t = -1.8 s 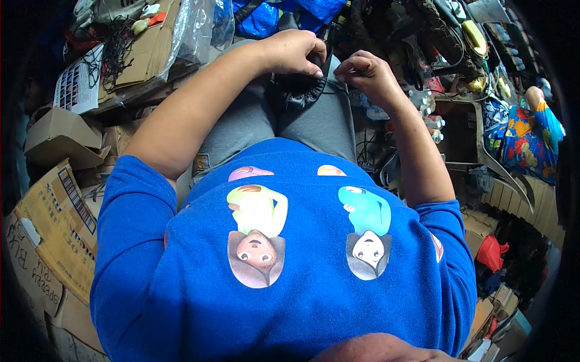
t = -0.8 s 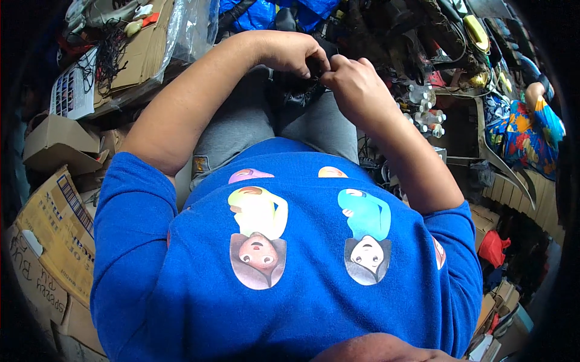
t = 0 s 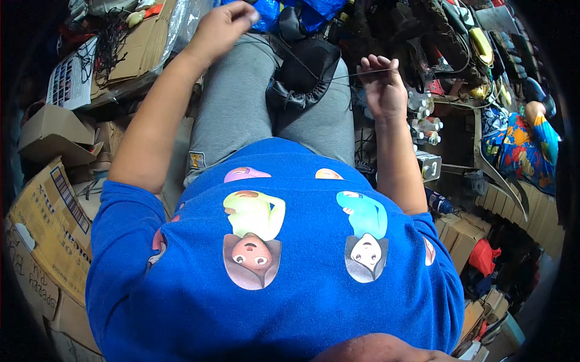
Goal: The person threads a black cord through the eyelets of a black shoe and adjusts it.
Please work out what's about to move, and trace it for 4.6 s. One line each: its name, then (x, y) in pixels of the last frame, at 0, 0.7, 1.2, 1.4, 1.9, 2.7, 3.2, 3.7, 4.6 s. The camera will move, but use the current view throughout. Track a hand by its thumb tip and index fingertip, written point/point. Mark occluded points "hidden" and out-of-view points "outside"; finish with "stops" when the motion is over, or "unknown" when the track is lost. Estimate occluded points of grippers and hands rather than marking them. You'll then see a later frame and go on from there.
black leather shoe: (304, 72) (304, 72) (308, 70) (306, 72) (305, 79) (297, 66) (297, 66) (297, 66) (334, 46)
black cord: (322, 80) (315, 75) (319, 80) (311, 73) (330, 86) (325, 81) (209, 72) stops
left hand: (256, 16)/(259, 21) (236, 53)/(242, 26) (279, 78)/(285, 61) (278, 37)/(284, 23) (321, 67)/(330, 54) outside (121, 7)/outside (257, 67)/(258, 40) (325, 71)/(333, 59)
right hand: (392, 61)/(376, 61) (378, 91)/(381, 67) (332, 59)/(347, 54) (333, 80)/(339, 86) (356, 96)/(352, 89) (367, 81)/(361, 75) (325, 94)/(321, 84) (388, 44)/(387, 41) (463, 40)/(463, 35)

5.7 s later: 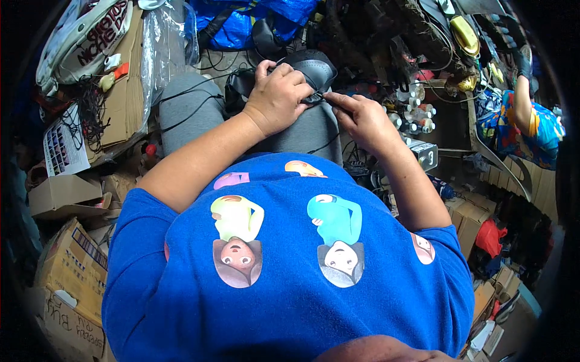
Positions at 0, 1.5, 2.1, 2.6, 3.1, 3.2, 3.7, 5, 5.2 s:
black leather shoe: (306, 74) (304, 77) (303, 74) (301, 75) (296, 70) (295, 64) (289, 70) (279, 102) (279, 102)
black cord: (192, 113) (192, 113) (192, 113) (192, 113) (192, 113) (192, 113) (192, 113) (327, 97) (325, 98)
black-handled knife: (333, 102) (338, 109) (335, 110) (322, 102) (314, 99) (313, 97) (367, 122) (356, 57) (400, 19)
left hand: (303, 105)/(309, 93) (304, 111)/(307, 96) (304, 106)/(304, 93) (303, 108)/(304, 97) (303, 106)/(300, 96) (302, 101)/(298, 93) (295, 99)/(293, 92) (323, 67)/(330, 61) (317, 39)/(317, 35)
right hand: (339, 113)/(331, 97) (337, 116)/(332, 102) (327, 115)/(325, 98) (329, 108)/(322, 98) (324, 109)/(316, 99) (323, 110)/(315, 97) (372, 113)/(344, 99) (366, 58)/(348, 49) (411, 30)/(395, 15)

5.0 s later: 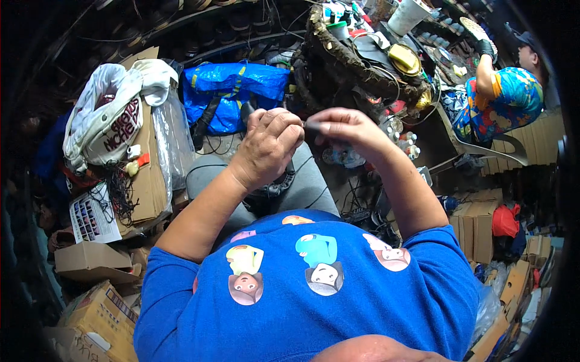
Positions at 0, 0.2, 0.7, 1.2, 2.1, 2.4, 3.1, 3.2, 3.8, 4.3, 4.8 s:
black cord: (306, 163) (305, 164) (235, 168) (231, 168) (296, 165) (298, 166) stops
black-handled knife: (317, 126) (342, 81) (378, 57) (372, 53) (311, 108) (312, 111) (312, 112) (312, 111) (320, 123) stops
left hand: (296, 142)/(298, 136) (285, 122)/(285, 119) (216, 139)/(215, 131) (214, 149)/(212, 146) (283, 109)/(288, 94) (287, 113)/(290, 103) (279, 109)/(279, 103) (276, 105)/(276, 100) (297, 118)/(302, 103) (290, 110)/(291, 104) (285, 106)/(280, 91)
right hand: (324, 125)/(312, 121) (351, 87)/(338, 78) (371, 62)/(373, 49) (369, 60)/(370, 47) (318, 113)/(309, 107) (315, 117)/(309, 110) (316, 119)/(310, 110) (317, 117)/(309, 111) (324, 109)/(307, 113) (323, 112)/(301, 117) (323, 109)/(302, 115)

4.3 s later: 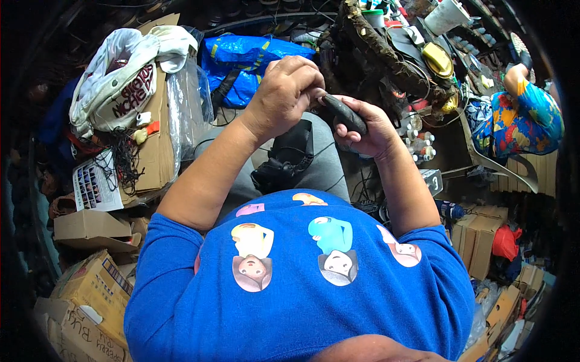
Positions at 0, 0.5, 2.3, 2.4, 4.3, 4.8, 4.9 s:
black leather shoe: (286, 157) (286, 157) (297, 148) (298, 146) (288, 185) (297, 148) (299, 148)
black cord: (321, 151) (321, 151) (329, 187) (329, 187) (206, 232) (329, 194) (337, 168)
left hand: (317, 91)/(319, 86) (311, 87)/(307, 70) (294, 171)/(289, 152) (292, 164)/(289, 148) unknown
right hand: (350, 98)/(326, 101) (350, 96)/(327, 98) (308, 147)/(316, 129) (308, 148)/(316, 131) (291, 147)/(281, 149) (311, 146)/(316, 134) (314, 141)/(320, 132)

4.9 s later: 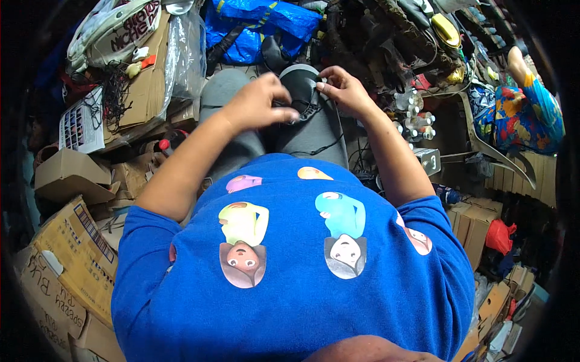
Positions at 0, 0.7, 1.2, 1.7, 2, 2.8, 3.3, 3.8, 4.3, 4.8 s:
black leather shoe: (298, 96) (295, 107) (291, 108) stops
black cord: (337, 118) (342, 107) (384, 113) (417, 139) (378, 143) (321, 115) (318, 115) (317, 114) stops
left hand: (290, 117)/(286, 101) (313, 96)/(308, 87) (313, 100)/(311, 93) (312, 100)/(311, 94) (312, 101)/(315, 96) stops
right hand: (315, 89)/(322, 81) (389, 108)/(387, 110) (497, 143)/(494, 140) (539, 218)/(537, 220) (502, 160)/(506, 149) (332, 116)/(326, 109) (329, 119)/(322, 108) (327, 119)/(321, 109) (324, 116)/(317, 107) (324, 114)/(315, 107)

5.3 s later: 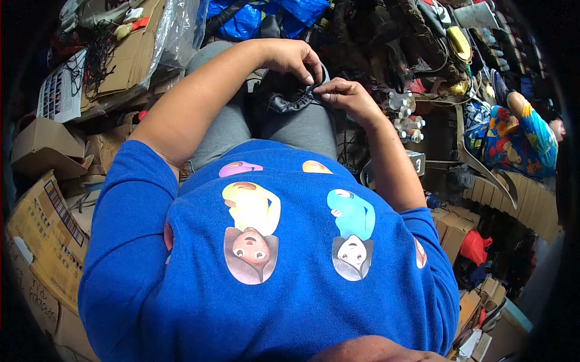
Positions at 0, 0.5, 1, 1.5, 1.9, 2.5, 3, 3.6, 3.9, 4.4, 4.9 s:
black leather shoe: (285, 91) (297, 86) (287, 84) (291, 88) (291, 88) (291, 88) (293, 91) (294, 90) (291, 86) stops
black cord: (313, 95) (207, 89) (306, 86) (285, 70) (301, 84) (303, 88) (306, 87) (304, 90) (316, 89) (320, 96) (320, 97)
left hand: (311, 86)/(318, 84) (277, 114)/(285, 90) (255, 89)/(255, 67) (228, 71)/(249, 62) (277, 84)/(285, 78) (278, 84)/(292, 81) (292, 86)/(302, 82) (294, 91)/(295, 83) (281, 88)/(280, 81) (289, 86)/(294, 81) (289, 85)/(293, 83)
right hand: (323, 99)/(315, 93) (311, 86)/(317, 80) (310, 79)/(321, 78) (321, 106)/(311, 93) (322, 110)/(312, 95) (328, 93)/(315, 87) (325, 97)/(312, 86) (310, 91)/(311, 86) (322, 88)/(327, 88) (353, 76)/(354, 80) (333, 104)/(335, 103)

